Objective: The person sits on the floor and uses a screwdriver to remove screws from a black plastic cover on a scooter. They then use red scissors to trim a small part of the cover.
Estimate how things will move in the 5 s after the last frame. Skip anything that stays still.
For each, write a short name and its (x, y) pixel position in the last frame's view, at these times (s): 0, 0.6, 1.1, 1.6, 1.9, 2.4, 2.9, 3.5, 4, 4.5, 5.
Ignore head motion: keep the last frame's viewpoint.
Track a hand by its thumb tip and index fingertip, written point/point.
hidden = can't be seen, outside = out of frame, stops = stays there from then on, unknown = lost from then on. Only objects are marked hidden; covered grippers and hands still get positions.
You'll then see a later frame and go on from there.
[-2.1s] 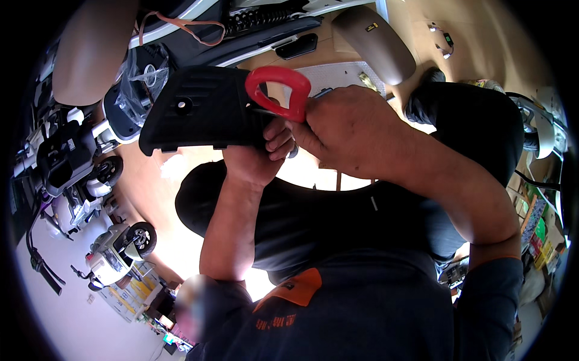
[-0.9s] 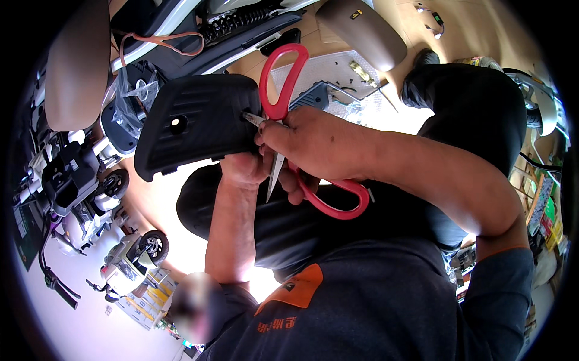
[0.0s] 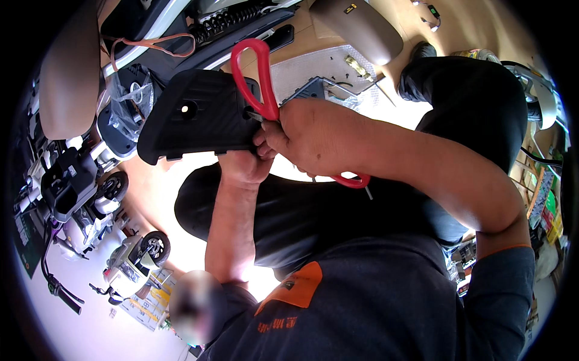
black plastic cover: (203, 113) (202, 108) (205, 106) (207, 102) (202, 108) (196, 110) (191, 113) (195, 130) (191, 112) stops
red-handled scissors: (279, 125) (279, 129) (282, 116) (285, 124) (282, 132) (280, 125) (275, 125) (266, 131) (288, 118) (282, 108) (280, 122)
left hand: (234, 110)/(260, 119) (225, 116)/(258, 106) (237, 101)/(266, 113) (237, 105)/(265, 123) (229, 104)/(258, 114) (223, 108)/(260, 95) (226, 99)/(254, 83) (233, 109)/(265, 110) (222, 93)/(248, 97) (227, 95)/(262, 108) (230, 106)/(260, 115)
right hand: (267, 135)/(284, 145) (258, 115)/(254, 149) (280, 123)/(306, 123) (271, 127)/(274, 150) (261, 121)/(260, 153) (259, 106)/(255, 139) (256, 108)/(260, 146) (251, 114)/(238, 148) (275, 116)/(265, 138) (288, 129)/(293, 117) (268, 134)/(283, 146)

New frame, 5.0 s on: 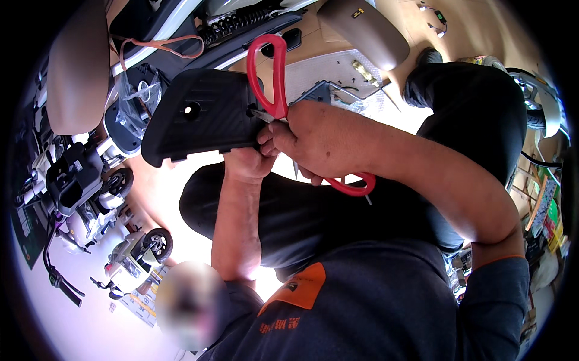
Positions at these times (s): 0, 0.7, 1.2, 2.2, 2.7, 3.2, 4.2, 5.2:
black plastic cover: (203, 112) (182, 115) (194, 111) (245, 63) (221, 56) (266, 59) (272, 75) (254, 63)
red-handled scissors: (286, 125) (285, 117) (288, 113) (328, 62) (374, 36) (307, 91) (302, 100) (303, 97)
left hand: (237, 108)/(267, 118) (217, 97)/(241, 103) (232, 99)/(254, 108) (208, 95)/(213, 82) (207, 98)/(211, 84) (246, 91)/(243, 88) (263, 98)/(259, 96) (237, 90)/(238, 82)
right hand: (274, 137)/(288, 149) (276, 125)/(277, 148) (295, 130)/(308, 115) (320, 72)/(317, 73) (333, 56)/(328, 53) (309, 106)/(313, 92) (301, 116)/(310, 106) (296, 108)/(301, 118)

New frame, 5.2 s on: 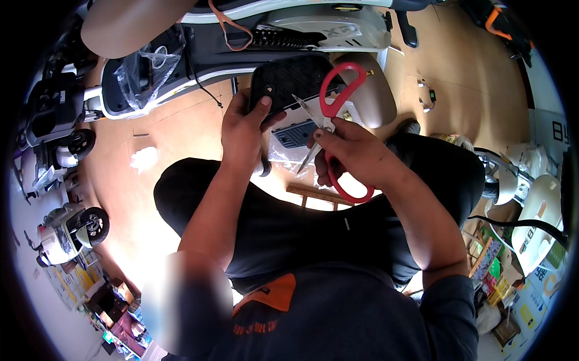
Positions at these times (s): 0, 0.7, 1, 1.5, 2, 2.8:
black plastic cover: (289, 81) (304, 100) (300, 106) (298, 92) (306, 92) (306, 102)
red-handled scissors: (324, 126) (316, 128) (311, 132) (308, 133) (308, 134) (319, 127)
left hand: (265, 97)/(266, 90) (283, 113)/(280, 108) (283, 118)/(280, 112) (282, 112)/(277, 111) (287, 110)/(281, 106) (286, 111)/(285, 110)
right hand: (318, 132)/(313, 142) (329, 141)/(329, 132) (313, 144)/(321, 139) (298, 139)/(298, 151) (306, 124)/(302, 139) (321, 138)/(331, 134)

